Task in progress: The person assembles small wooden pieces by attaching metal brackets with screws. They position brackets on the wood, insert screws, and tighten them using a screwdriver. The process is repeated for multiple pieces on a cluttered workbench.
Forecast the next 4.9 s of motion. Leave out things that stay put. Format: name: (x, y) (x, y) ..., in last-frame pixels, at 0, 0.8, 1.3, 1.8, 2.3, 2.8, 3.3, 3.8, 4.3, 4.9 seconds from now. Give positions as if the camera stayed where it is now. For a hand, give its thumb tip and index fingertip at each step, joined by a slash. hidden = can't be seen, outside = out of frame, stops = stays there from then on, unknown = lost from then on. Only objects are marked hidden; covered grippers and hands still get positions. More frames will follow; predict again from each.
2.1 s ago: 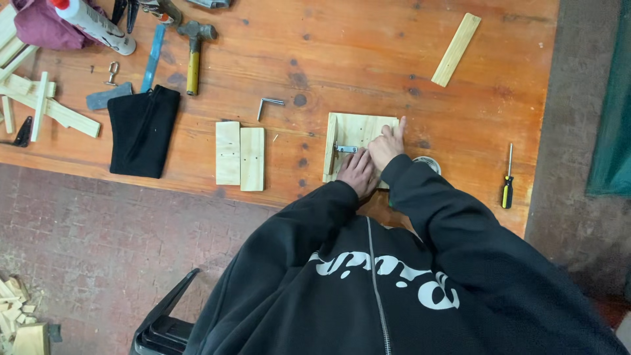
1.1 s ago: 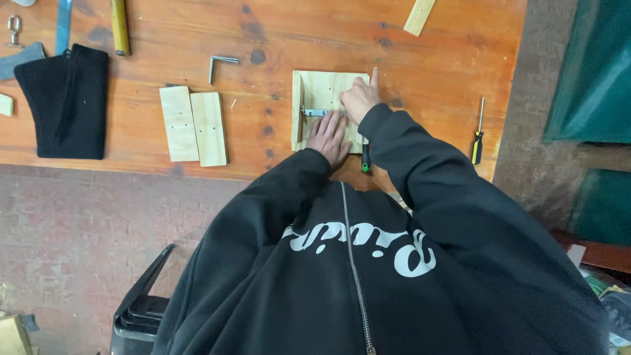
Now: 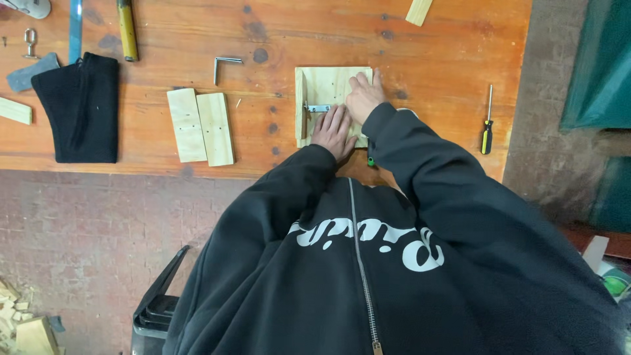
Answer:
green-handled screwdriver: (371, 158) (380, 141) (431, 111) (394, 101) (392, 98) (385, 99) (381, 99) (377, 98) (377, 94) (375, 105)
left hand: (358, 136)/(351, 113) (350, 115)/(349, 108) stops
right hand: (355, 101)/(357, 102) (373, 154)/(382, 143) (429, 105)/(434, 103) (390, 102)/(397, 98) (388, 104)/(391, 99) (383, 104)/(386, 99) (378, 105)/(381, 100) (376, 106)/(375, 89) (381, 100)/(384, 84) (385, 112)/(380, 98)

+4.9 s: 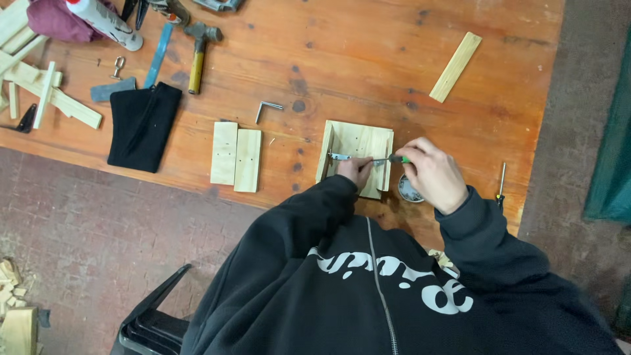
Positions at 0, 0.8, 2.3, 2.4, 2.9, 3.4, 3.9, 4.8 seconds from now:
right hand: (402, 167)/(399, 154) (391, 159)/(400, 153) (396, 164)/(401, 153) (402, 165)/(399, 153) stops

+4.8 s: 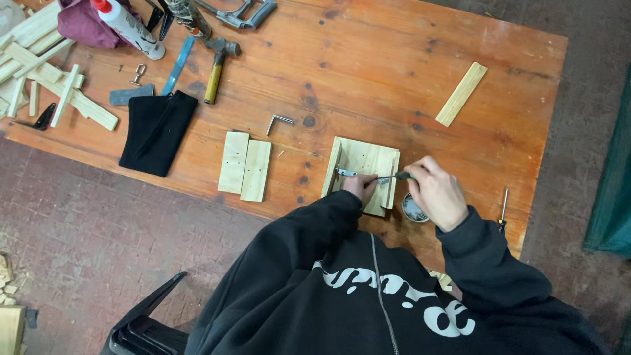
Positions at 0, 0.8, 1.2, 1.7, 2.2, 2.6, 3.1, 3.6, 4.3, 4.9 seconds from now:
green-handled screwdriver: (399, 176) (400, 172) (398, 175) (432, 178) (460, 178) (404, 208) (394, 212) (392, 211) (389, 204) (390, 215)
left hand: (377, 182)/(377, 176) (376, 182)/(377, 176) (376, 182)/(377, 176) (375, 181)/(377, 175) (376, 178)/(377, 170) (378, 180)/(379, 172) (366, 201)/(366, 198) (362, 207)/(365, 191) (362, 198)/(364, 179) (364, 195)/(367, 177)
right hand: (409, 184)/(404, 172) (400, 175)/(410, 172) (400, 182)/(401, 174) (433, 187)/(441, 180) (457, 194)/(472, 195) (406, 219)/(414, 205) (387, 223)/(396, 215) (382, 216)/(397, 208) (379, 201)/(387, 202) (375, 193)/(388, 193)

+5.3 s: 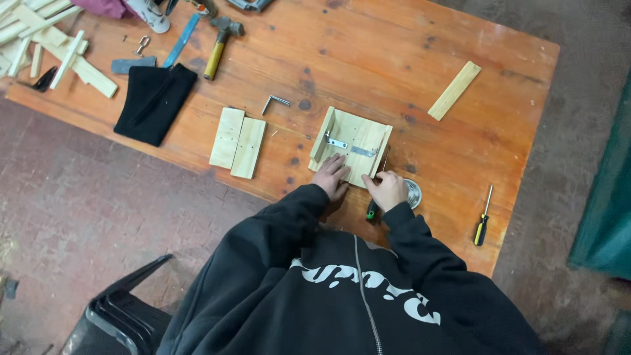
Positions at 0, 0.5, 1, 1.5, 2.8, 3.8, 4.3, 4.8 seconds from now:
short wooden plank with drilled holes: (248, 148) (248, 148) (248, 148) (248, 148) (248, 146) (322, 206) (335, 198) (347, 191)
left hand: (350, 185)/(351, 167) (352, 187)/(354, 183) (319, 193)/(319, 188) (262, 172)/(263, 169) (237, 175)/(236, 168) (309, 210)/(308, 201) (323, 201)/(321, 195) (334, 191)/(336, 186)
right hand: (363, 180)/(375, 184) (369, 179)/(371, 180) (320, 204)/(322, 196) (274, 185)/(277, 181) (261, 160)/(264, 155) (328, 218)/(333, 209) (341, 207)/(348, 200) (355, 198)/(361, 194)

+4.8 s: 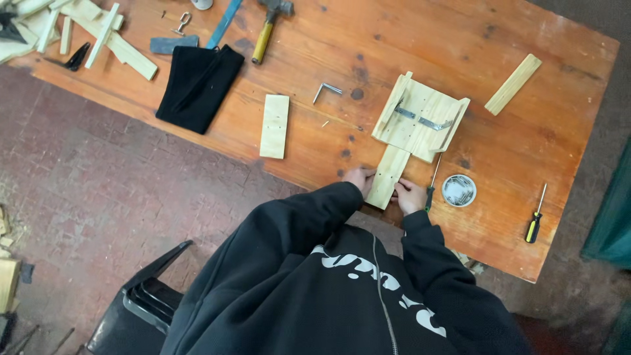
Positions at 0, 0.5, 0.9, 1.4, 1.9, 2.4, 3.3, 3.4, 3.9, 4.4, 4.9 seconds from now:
short wooden plank with drilled holes: (387, 177) (390, 174) (390, 177) (386, 159) (386, 159) (386, 159) (386, 159) (386, 159) (386, 159) (383, 167) (387, 168)
metal L-bracket: (326, 87) (326, 87) (326, 87) (326, 87) (326, 87) (326, 87) (311, 103) (319, 105) (379, 169) (415, 180) (397, 170)
left hand: (374, 176)/(376, 171) (378, 172)/(380, 167) (374, 174)/(376, 171) (380, 163)/(387, 160) (334, 152)/(337, 143) (307, 113)/(294, 102) (306, 106)/(301, 97) (313, 111)/(310, 105) (371, 164)/(366, 158) (376, 175)/(372, 165) (378, 180)/(375, 164)
right hand: (396, 184)/(401, 180) (400, 182)/(403, 178) (402, 186)/(402, 183) (404, 193)/(400, 186) (359, 164)/(353, 159) (310, 108)/(327, 88) (320, 105)/(320, 100) (322, 109)/(324, 101) (382, 174)/(382, 165) (416, 188)/(420, 181) (399, 178)/(400, 170)

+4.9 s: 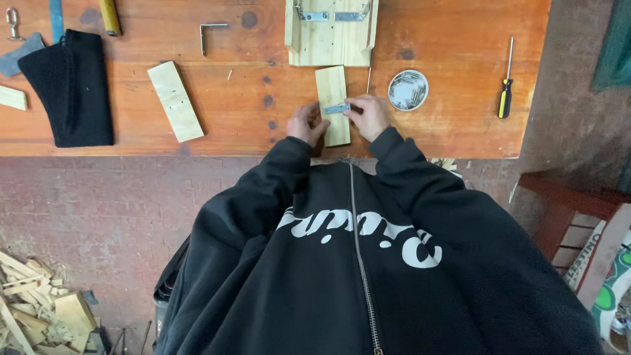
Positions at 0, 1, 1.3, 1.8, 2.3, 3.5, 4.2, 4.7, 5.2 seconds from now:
green-handled screwdriver: (369, 83) (369, 83) (369, 83) (369, 83) (369, 83) (369, 83) (369, 83) (369, 83) (367, 103)
left hand: (328, 123)/(318, 106) (322, 115)/(319, 105) (325, 117)/(321, 107) (348, 119)/(345, 116) (345, 118)/(342, 118) (335, 107)/(317, 94) (335, 107)/(316, 95) (335, 109)/(316, 96) (342, 106)/(341, 104)
right hand: (346, 115)/(344, 105) (344, 114)/(344, 106) (349, 115)/(349, 102) (395, 106)/(399, 98) (388, 92)/(386, 87) (348, 107)/(341, 79) (348, 110)/(339, 90) (347, 113)/(345, 91) (357, 119)/(371, 106)

